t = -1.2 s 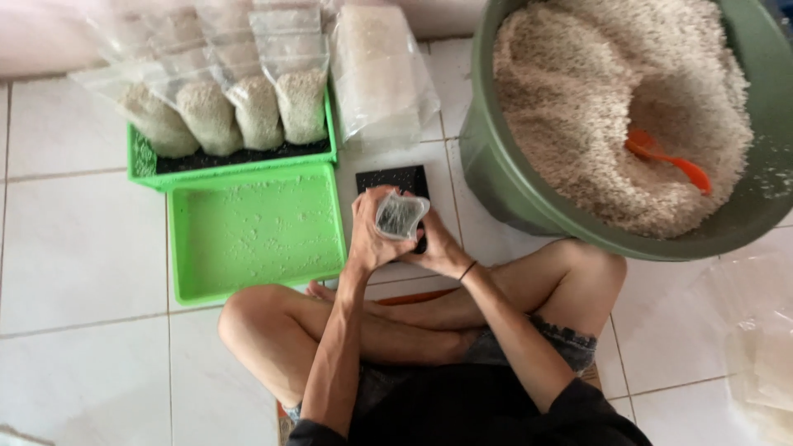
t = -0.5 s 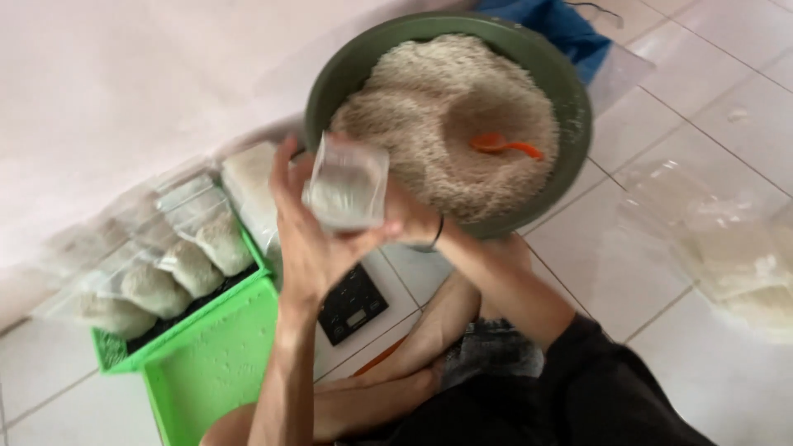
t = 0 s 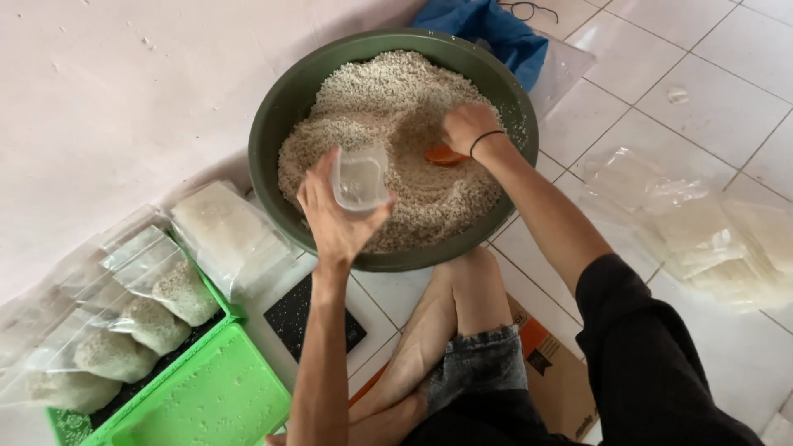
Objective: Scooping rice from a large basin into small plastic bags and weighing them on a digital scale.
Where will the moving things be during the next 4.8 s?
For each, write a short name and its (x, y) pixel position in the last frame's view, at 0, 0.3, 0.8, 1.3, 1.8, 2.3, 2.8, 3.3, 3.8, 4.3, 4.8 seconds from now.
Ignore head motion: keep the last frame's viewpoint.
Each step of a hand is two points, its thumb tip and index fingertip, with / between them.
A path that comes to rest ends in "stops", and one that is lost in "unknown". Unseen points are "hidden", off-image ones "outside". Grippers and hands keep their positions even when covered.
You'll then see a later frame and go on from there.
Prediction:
small clear plastic bag: (359, 181) (360, 187) (363, 175) (364, 173) (362, 166) (359, 165) (357, 165) (357, 164) (354, 162) (347, 159) (354, 161)
orange plastic scoop: (451, 151) (454, 147) (472, 144) (452, 154) (440, 117) (394, 114) (384, 124) (375, 130) (370, 132) (424, 102) (468, 151)
left hand: (400, 197)/(333, 147) (402, 203)/(335, 162) (401, 194)/(331, 148) (403, 199)/(336, 147) (402, 190)/(327, 146) (397, 185)/(319, 150) (392, 181)/(317, 149) (392, 180)/(317, 150) (391, 179)/(316, 150) (383, 172)/(315, 149) (389, 177)/(321, 145)
right hand: (445, 138)/(449, 135) (471, 139)/(476, 143) (487, 140)/(502, 142) (480, 148)/(477, 156) (474, 116)/(470, 121) (428, 115)/(424, 116) (413, 126)/(406, 121) (405, 132)/(405, 128) (401, 131)/(405, 129) (453, 115)/(453, 111) (480, 142)/(501, 152)

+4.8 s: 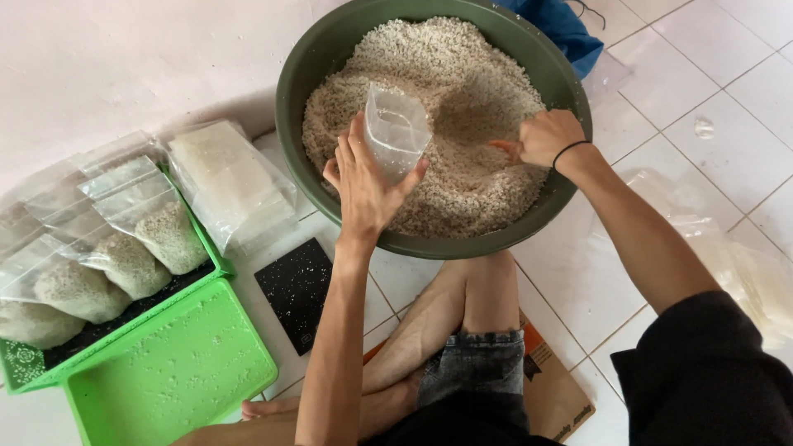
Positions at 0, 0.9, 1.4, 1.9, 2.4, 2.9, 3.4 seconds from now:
orange plastic scoop: (503, 146) (484, 96) (450, 95) (447, 95) (445, 95) (436, 101) (504, 84)
left hand: (432, 159)/(361, 109) (443, 180)/(365, 108) (441, 174)/(361, 110) (436, 171)/(362, 111) (435, 170)/(360, 113) stops
right hand: (517, 138)/(538, 153) (522, 96)/(510, 110) (489, 98)/(488, 105) (483, 100)/(482, 104) (477, 103)/(480, 98) (471, 119)/(470, 105) (525, 90)/(532, 92)

